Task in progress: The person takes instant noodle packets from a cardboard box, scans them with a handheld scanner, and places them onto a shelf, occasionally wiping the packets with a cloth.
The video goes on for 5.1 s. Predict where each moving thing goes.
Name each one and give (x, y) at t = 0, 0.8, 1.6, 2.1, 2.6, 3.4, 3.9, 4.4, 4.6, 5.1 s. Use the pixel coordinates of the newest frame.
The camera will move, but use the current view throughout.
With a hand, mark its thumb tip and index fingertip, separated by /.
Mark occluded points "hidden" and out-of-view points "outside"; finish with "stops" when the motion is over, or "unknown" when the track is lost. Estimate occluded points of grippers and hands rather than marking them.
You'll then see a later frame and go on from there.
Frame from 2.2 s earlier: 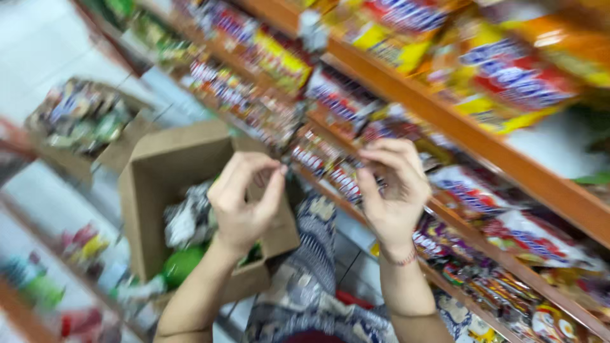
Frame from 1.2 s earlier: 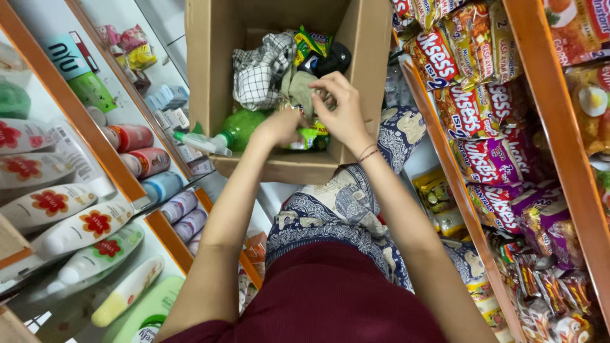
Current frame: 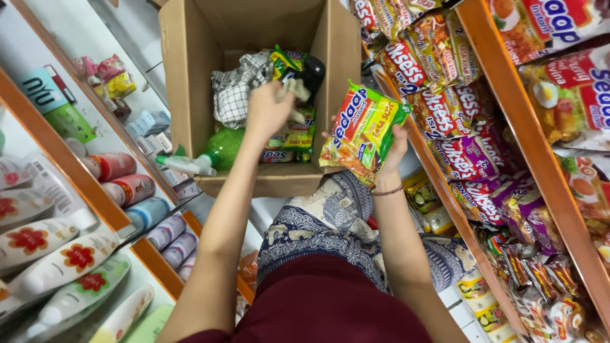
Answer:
green and yellow Mie Sedaap noodle packet: (364, 131) (423, 132) (459, 155) (422, 151) (436, 162) (438, 136) (426, 143) (368, 132) (358, 123) (349, 119)
plain olive-beige cloth: (295, 93) (413, 161) (455, 183) (407, 161) (459, 230) (495, 214) (419, 192) (299, 123) (284, 133) (284, 133)
black and white checkered cloth: (236, 91) (236, 91) (236, 91) (236, 91) (236, 91) (236, 91) (236, 91) (236, 91) (236, 91) (246, 78)
left hand: (289, 98)/(283, 99) (397, 178)/(417, 143) (409, 207)/(429, 175) (377, 181)/(384, 144) (392, 214)/(418, 209) (417, 199)/(439, 176) (380, 209)/(408, 186) (313, 132)/(293, 99) (275, 103)/(259, 81) (249, 92)/(247, 77)
right hand: (397, 124)/(357, 97) (439, 154)/(405, 109) (470, 185)/(447, 122) (480, 173)/(455, 133) (460, 161)/(448, 134) (466, 166)/(442, 146) (473, 146)/(446, 126) (412, 128)/(394, 102) (397, 120)/(377, 94) (379, 110)/(365, 90)

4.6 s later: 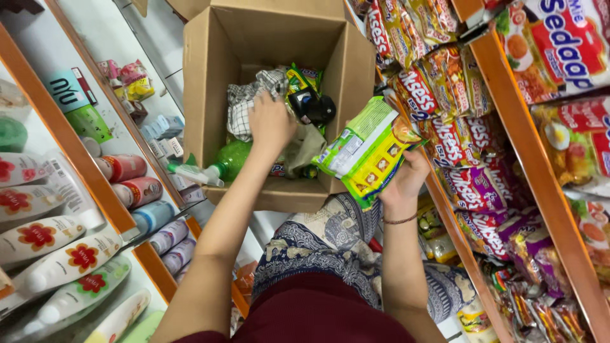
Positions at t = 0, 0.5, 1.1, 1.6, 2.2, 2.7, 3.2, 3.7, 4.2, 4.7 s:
green and yellow Mie Sedaap noodle packet: (368, 151) (360, 146) (356, 152) (375, 156) (401, 160) (402, 165) (410, 176) (394, 147) (408, 177) (408, 188)
black and white checkered cloth: (248, 103) (265, 98) (290, 132) (355, 139) (371, 175) (367, 163) (309, 148) (348, 196) (365, 174) (373, 179)
left hand: (288, 121)/(276, 99) (265, 110)/(265, 95) (274, 144)/(279, 93) (354, 171)/(351, 99) (373, 218)/(385, 162) (346, 197)/(381, 178) (293, 146)/(306, 129) (345, 214)/(351, 186) (348, 219)/(388, 207) (374, 219)/(395, 186)
right hand: (407, 151)/(389, 124) (389, 139)/(378, 118) (371, 140)/(355, 129) (394, 134)/(359, 114) (401, 164)/(380, 138) (438, 170)/(400, 138) (494, 206)/(443, 135) (394, 163)/(404, 133) (391, 187)/(396, 144) (400, 174)/(378, 155)

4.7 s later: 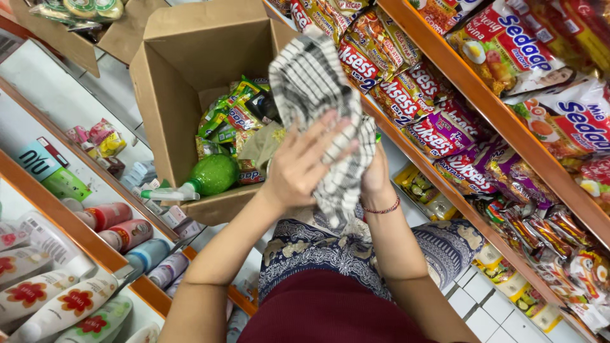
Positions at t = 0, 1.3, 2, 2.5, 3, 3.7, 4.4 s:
green and yellow Mie Sedaap noodle packet: (377, 136) (296, 108) (321, 119) (328, 109) (339, 104) (344, 91) (425, 107)
black and white checkered cloth: (322, 124) (214, 130) stops
black handheld barcode scanner: (265, 107) (265, 107) (265, 107) (265, 107) (269, 103) (219, 93) (344, 148)
left hand: (347, 169)/(353, 130) (273, 120)/(287, 99) (277, 110)/(280, 111) (290, 99)/(279, 101) (265, 83)/(252, 91) (245, 125)/(243, 94) (372, 173)/(368, 158)
right hand: (365, 126)/(340, 116) (313, 141)/(302, 94) (344, 127)/(341, 107) (350, 114)/(346, 104) (359, 109)/(357, 99) (372, 102)/(364, 91) (409, 151)/(417, 131)

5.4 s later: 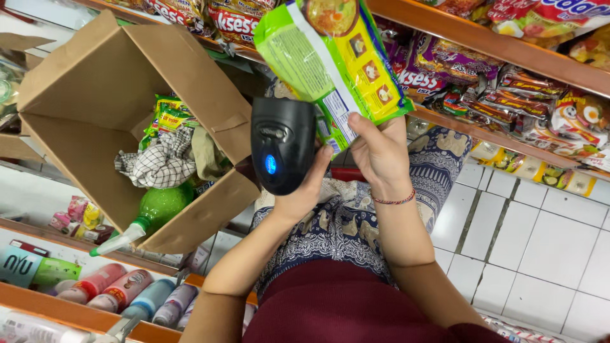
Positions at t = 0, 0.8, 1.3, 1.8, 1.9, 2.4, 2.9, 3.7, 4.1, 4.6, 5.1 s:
green and yellow Mie Sedaap noodle packet: (334, 65) (373, 68) (365, 66) (286, 91) (269, 98) (219, 110) (245, 121) (471, 127) outside outside outside
black handheld barcode scanner: (282, 143) (344, 186) (333, 179) (166, 127) (173, 133) (190, 151) stops
left hand: (330, 150)/(327, 146) (346, 209)/(338, 175) (339, 203)/(326, 166) (194, 152)/(132, 126) (202, 153)/(156, 123) (225, 154)/(188, 128) (213, 154)/(202, 126) (441, 74)/(429, 77) (567, 108)/outside outside unknown
right hand: (351, 117)/(358, 81) (384, 100)/(394, 64) (377, 100)/(392, 58) (302, 123)/(304, 80) (288, 128)/(290, 80) (240, 132)/(246, 85) (296, 126)/(308, 78) (456, 161)/(490, 114) (609, 118)/outside outside outside

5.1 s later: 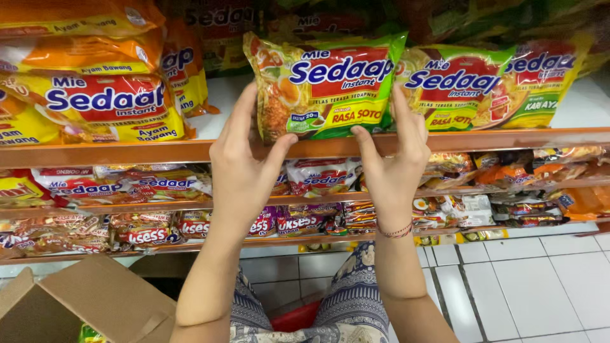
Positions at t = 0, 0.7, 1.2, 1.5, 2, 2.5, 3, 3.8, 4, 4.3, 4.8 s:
green and yellow Mie Sedaap noodle packet: (91, 335) (91, 335) (91, 335) (91, 335) (91, 335) (91, 335) (86, 315) outside outside outside (69, 311)
left hand: (292, 135)/(255, 81) (284, 124)/(253, 68) (284, 127)/(275, 77) (259, 176)/(244, 154) outside outside (75, 332)/(73, 330) outside outside outside outside
right hand: (355, 127)/(397, 82) (368, 113)/(395, 85) (368, 118)/(394, 78) (353, 149)/(373, 134) (155, 298)/(144, 289) outside outside outside outside outside (91, 324)/(98, 290)

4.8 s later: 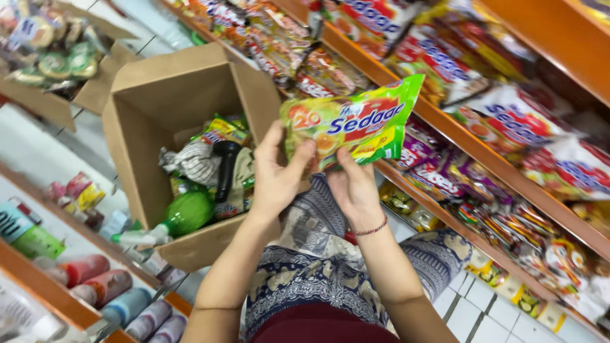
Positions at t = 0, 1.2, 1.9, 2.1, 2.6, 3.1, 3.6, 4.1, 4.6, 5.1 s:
green and yellow Mie Sedaap noodle packet: (351, 126) outside outside outside outside outside outside outside outside hidden
left hand: (314, 142)/(308, 119) outside outside outside outside outside outside outside outside (535, 248)/(558, 226)
right hand: (343, 150)/(348, 125) (596, 285)/outside outside outside outside outside outside outside outside (576, 223)/(599, 209)

